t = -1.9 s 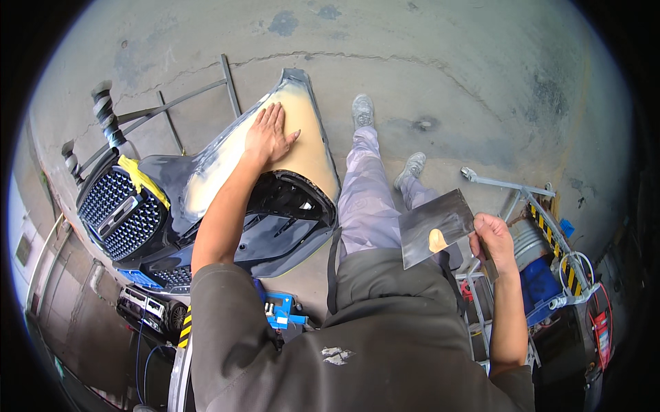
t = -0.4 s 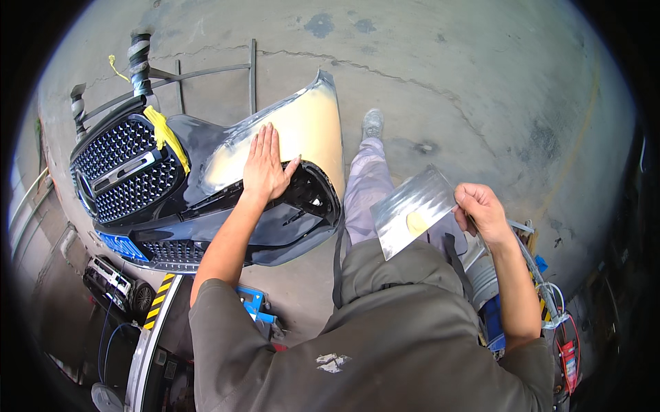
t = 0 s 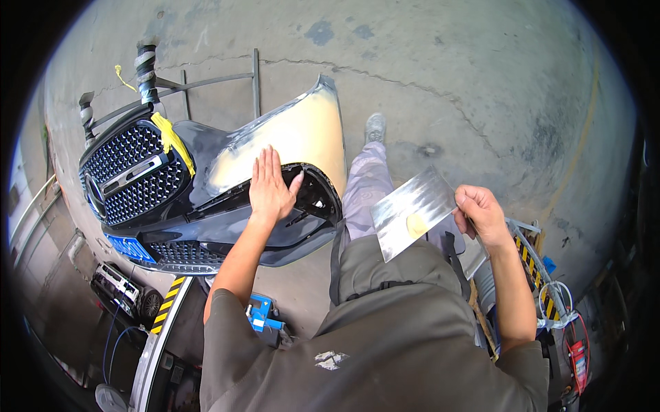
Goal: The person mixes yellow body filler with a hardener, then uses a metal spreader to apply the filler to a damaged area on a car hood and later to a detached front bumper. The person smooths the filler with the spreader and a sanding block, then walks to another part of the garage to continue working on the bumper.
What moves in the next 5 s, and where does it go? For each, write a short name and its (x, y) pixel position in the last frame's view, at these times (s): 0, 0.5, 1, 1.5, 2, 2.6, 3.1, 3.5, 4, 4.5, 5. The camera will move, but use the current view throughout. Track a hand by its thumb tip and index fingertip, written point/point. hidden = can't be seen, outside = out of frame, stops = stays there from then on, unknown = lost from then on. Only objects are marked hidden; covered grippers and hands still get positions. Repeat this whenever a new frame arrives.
large rectangular metal spreader: (412, 213) (412, 224) (422, 233) (423, 238) (425, 272) (429, 264) (428, 235) (438, 231) (452, 252) (442, 297) (400, 340)
small beige filler spreader: (469, 226) (465, 238) (470, 251) (467, 270) (461, 290) (455, 283) (461, 257) (475, 257) (492, 273) (479, 294) (414, 322)
left hand: (301, 175)/(273, 150) (297, 174)/(267, 153) (336, 167)/(320, 137) (335, 142)/(330, 116) (346, 212)/(343, 184) (331, 143)/(325, 116) (329, 105)/(319, 85) (326, 112)/(316, 90) (328, 156)/(308, 131) (426, 301)/(434, 296) (386, 347)/(393, 337)
right hand: (455, 192)/(454, 212) (454, 207)/(452, 224) (461, 224)/(459, 240) (458, 235)/(455, 249) (456, 265)/(451, 275) (454, 264)/(451, 275) (457, 236)/(454, 248) (472, 228)/(469, 244) (486, 243)/(482, 256) (471, 276)/(466, 281) (413, 324)/(402, 308)

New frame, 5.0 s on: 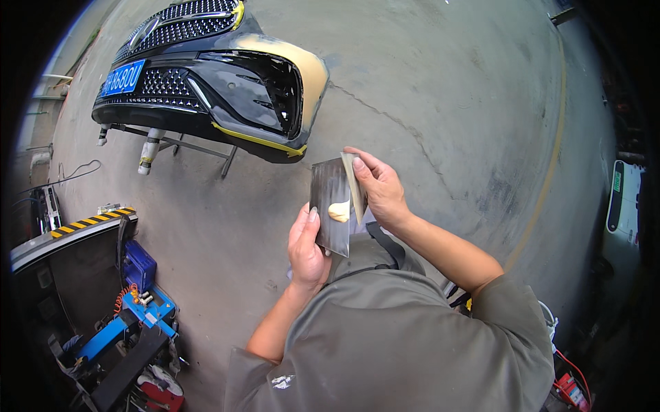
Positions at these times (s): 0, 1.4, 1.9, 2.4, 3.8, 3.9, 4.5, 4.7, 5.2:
large rectangular metal spreader: (331, 205) (196, 202) (189, 193) (136, 236) (56, 168) (55, 165) (51, 127) (51, 124) (49, 112)
small beige filler spreader: (355, 187) (217, 215) (229, 155) (166, 220) (54, 170) (54, 166) (56, 114) (51, 119) (53, 107)
left hand: (308, 211)/(322, 198) (189, 229)/(202, 212) (176, 206)/(187, 194) (134, 249)/(137, 240) (55, 178)/(57, 171) (53, 172)/(56, 166) (48, 131)/(52, 126) (49, 128)/(51, 124) (49, 114)/(49, 114)
right hand: (356, 165)/(342, 157) (236, 242)/(206, 237) (237, 184)/(216, 177) (155, 219)/(155, 202) (58, 176)/(50, 179) (58, 171)/(50, 174) (59, 114)/(54, 117) (53, 117)/(49, 120) (53, 106)/(53, 107)

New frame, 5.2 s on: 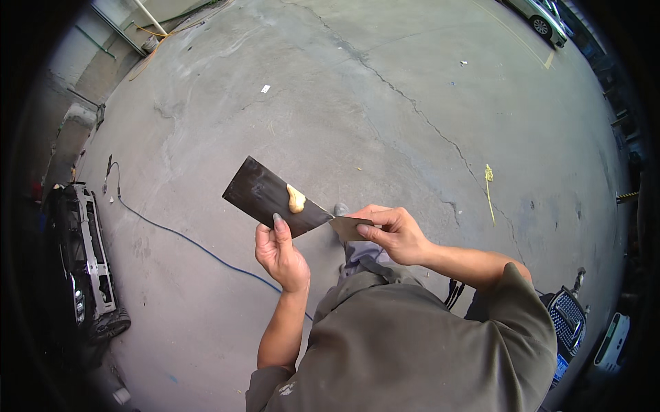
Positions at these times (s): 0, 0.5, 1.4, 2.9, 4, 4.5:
large rectangular metal spreader: (275, 199) (173, 80) (166, 29) (139, 28) (127, 35) (123, 31)
small beige filler spreader: (352, 229) (200, 68) (176, 27) (144, 23) (127, 26) (129, 28)
left hand: (276, 220)/(284, 222) (172, 88)/(177, 87) (161, 34)/(165, 31) (137, 30)/(139, 29) (126, 36)/(128, 35) (122, 33)/(123, 31)
right hand: (358, 225)/(342, 217) (205, 67)/(198, 69) (178, 24)/(176, 26) (144, 23)/(144, 24) (128, 26)/(127, 25) (131, 28)/(127, 29)

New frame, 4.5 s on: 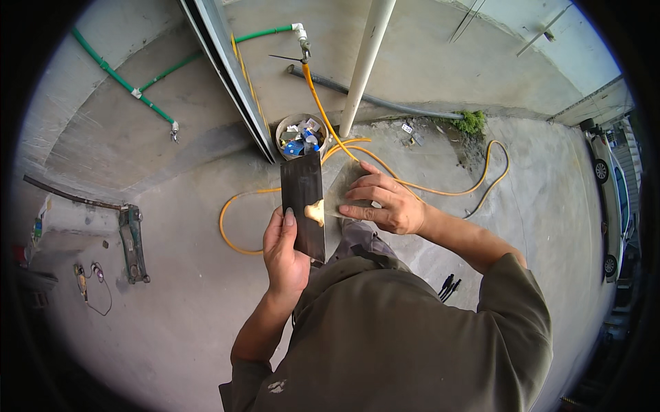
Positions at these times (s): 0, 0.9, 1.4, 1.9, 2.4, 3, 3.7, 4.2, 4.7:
large rectangular metal spreader: (303, 206) (252, 88) (264, 124) (251, 194) (256, 207) (274, 166) (260, 277) (277, 380) outside
small beige filler spreader: (349, 193) (302, 60) (284, 107) (275, 163) (309, 171) (299, 158) (224, 223) (223, 354) (200, 410)
left hand: (288, 212)/(302, 198) (256, 101)/(247, 99) (258, 135)/(259, 128) (249, 212)/(235, 203) (247, 218)/(242, 204) (265, 176)/(263, 169) (256, 297)/(246, 286) (277, 395)/(266, 384) outside
right hand: (369, 219)/(342, 210) (318, 60)/(309, 55) (313, 113)/(292, 109) (269, 161)/(262, 152) (329, 178)/(301, 182) (284, 148)/(295, 154) (225, 236)/(215, 215) (226, 367)/(222, 359) outside

